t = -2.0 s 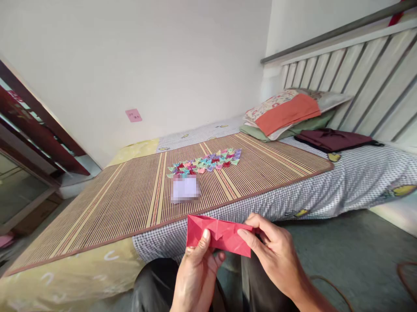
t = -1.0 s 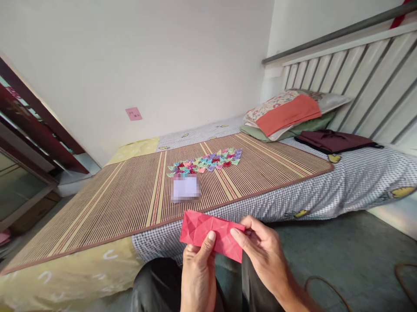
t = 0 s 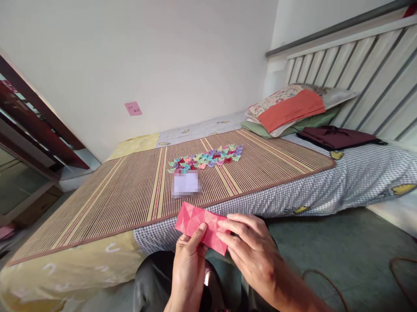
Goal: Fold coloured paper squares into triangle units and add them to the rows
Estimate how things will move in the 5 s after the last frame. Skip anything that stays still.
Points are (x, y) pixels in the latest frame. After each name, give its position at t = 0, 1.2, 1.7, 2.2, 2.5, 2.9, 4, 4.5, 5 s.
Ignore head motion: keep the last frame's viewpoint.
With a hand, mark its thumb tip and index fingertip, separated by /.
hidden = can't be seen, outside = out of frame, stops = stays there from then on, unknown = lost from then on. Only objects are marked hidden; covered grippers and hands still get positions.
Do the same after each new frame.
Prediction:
red origami paper: (203, 228) (210, 228) (211, 228) (212, 227) (212, 227) (201, 224) (216, 221) (218, 221) (217, 227)
left hand: (209, 223)/(206, 222) (218, 233)/(218, 231) (222, 232)/(222, 234) (220, 228)/(217, 228) (217, 227)/(214, 227) (207, 224)/(201, 226) (227, 235)/(222, 237) (223, 234)/(223, 233) (211, 235)/(213, 237)
right hand: (230, 237)/(217, 234) (228, 225)/(233, 239) (226, 226)/(234, 237) (223, 227)/(230, 235) (225, 229)/(239, 246) (242, 222)/(237, 227) (226, 223)/(232, 238) (227, 222)/(232, 236) (230, 227)/(231, 236)

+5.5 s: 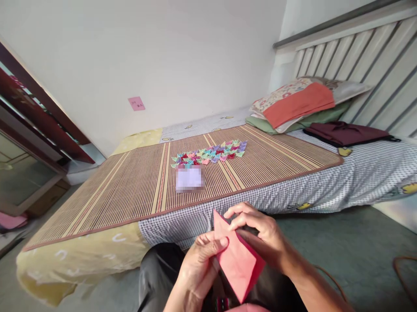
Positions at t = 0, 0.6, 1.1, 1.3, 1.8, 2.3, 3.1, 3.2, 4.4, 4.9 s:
red origami paper: (237, 257) (220, 232) (218, 234) (214, 228) (218, 224) (221, 225) (223, 226) (223, 226) (229, 221) (229, 223)
left hand: (228, 239)/(230, 242) (216, 224)/(217, 224) (215, 223)/(215, 220) (216, 225)/(217, 224) (220, 226)/(224, 225) (227, 226)/(228, 225) (228, 227)/(229, 225) (229, 227)/(230, 225) (233, 232)/(232, 239) (233, 235)/(229, 235)
right hand: (232, 229)/(229, 232) (237, 219)/(245, 237) (245, 235)/(217, 229) (225, 237)/(222, 241) (229, 224)/(234, 236) (230, 219)/(235, 235) (232, 219)/(239, 233) (231, 219)/(240, 233) (234, 214)/(240, 230) (233, 216)/(240, 231)

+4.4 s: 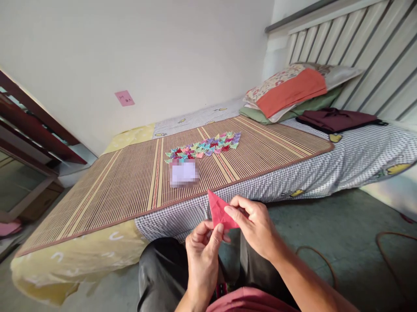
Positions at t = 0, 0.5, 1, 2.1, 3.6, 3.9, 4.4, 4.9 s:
red origami paper: (221, 213) (221, 215) (206, 222) (213, 233) (222, 239) (222, 238) (214, 228) (217, 232)
left hand: (225, 223)/(225, 230) (225, 226)/(222, 226) (211, 221)/(212, 223) (214, 233)/(219, 245) (215, 222)/(223, 230) (220, 229)/(221, 230) (213, 223)/(213, 226) (218, 226)/(218, 225)
right hand: (226, 206)/(233, 221) (225, 208)/(233, 222) (222, 219)/(232, 231) (224, 237)/(222, 240) (227, 220)/(213, 225) (227, 216)/(220, 223) (221, 222)/(226, 232) (218, 218)/(221, 227)

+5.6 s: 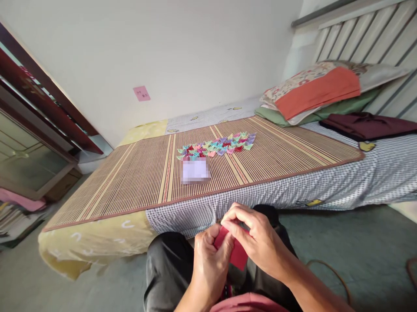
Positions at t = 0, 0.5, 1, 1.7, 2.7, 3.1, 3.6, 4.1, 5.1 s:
red origami paper: (233, 245) (233, 234) (237, 234) (227, 228) (224, 226) (228, 234) (229, 239) (230, 244) (228, 237)
left hand: (237, 231)/(230, 250) (242, 234)/(240, 247) (232, 229)/(224, 214) (222, 219)/(223, 218) (220, 221)/(222, 218) (223, 225)/(226, 222) (237, 245)/(232, 234) (237, 238)/(225, 249) (231, 235)/(223, 250)
right hand: (226, 219)/(228, 233) (235, 205)/(235, 217) (236, 205)/(236, 216) (227, 215)/(227, 214) (242, 217)/(234, 207) (243, 234)/(230, 233) (237, 232)/(236, 240) (235, 230)/(245, 243) (234, 226)/(237, 230)

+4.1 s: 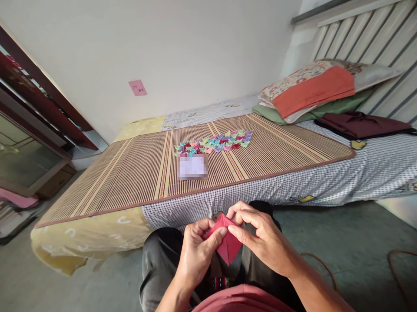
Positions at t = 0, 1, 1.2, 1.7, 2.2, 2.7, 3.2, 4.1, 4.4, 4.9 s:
red origami paper: (224, 237) (223, 231) (223, 230) (222, 234) (222, 234) (224, 238) (223, 231) (220, 229) (221, 229) (221, 233)
left hand: (232, 231)/(219, 242) (225, 228)/(218, 243) (223, 228)/(218, 243) (223, 226)/(217, 234) (221, 226)/(214, 236) (222, 224)/(211, 213) (226, 227)/(217, 235) (220, 220)/(219, 229) (220, 219)/(218, 227) (223, 223)/(216, 237)
right hand: (230, 223)/(239, 236) (229, 220)/(232, 224) (229, 221)/(232, 224) (230, 219)/(232, 228) (226, 219)/(225, 222) (226, 216)/(232, 233) (229, 214)/(234, 228) (219, 223)/(231, 233) (221, 219)/(231, 233) (230, 215)/(226, 216)

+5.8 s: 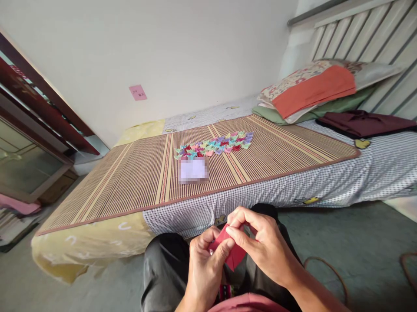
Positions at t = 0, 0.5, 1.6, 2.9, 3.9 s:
red origami paper: (230, 246) (230, 248) (230, 241) (229, 217) (233, 222)
left hand: (236, 237)/(224, 255) (238, 239)/(226, 255) (230, 232)/(224, 243) (220, 221)/(216, 226) (233, 229)/(237, 233)
right hand: (230, 226)/(237, 238) (231, 222)/(235, 231) (227, 226)/(230, 221) (224, 225)/(223, 222) (237, 226)/(242, 231)

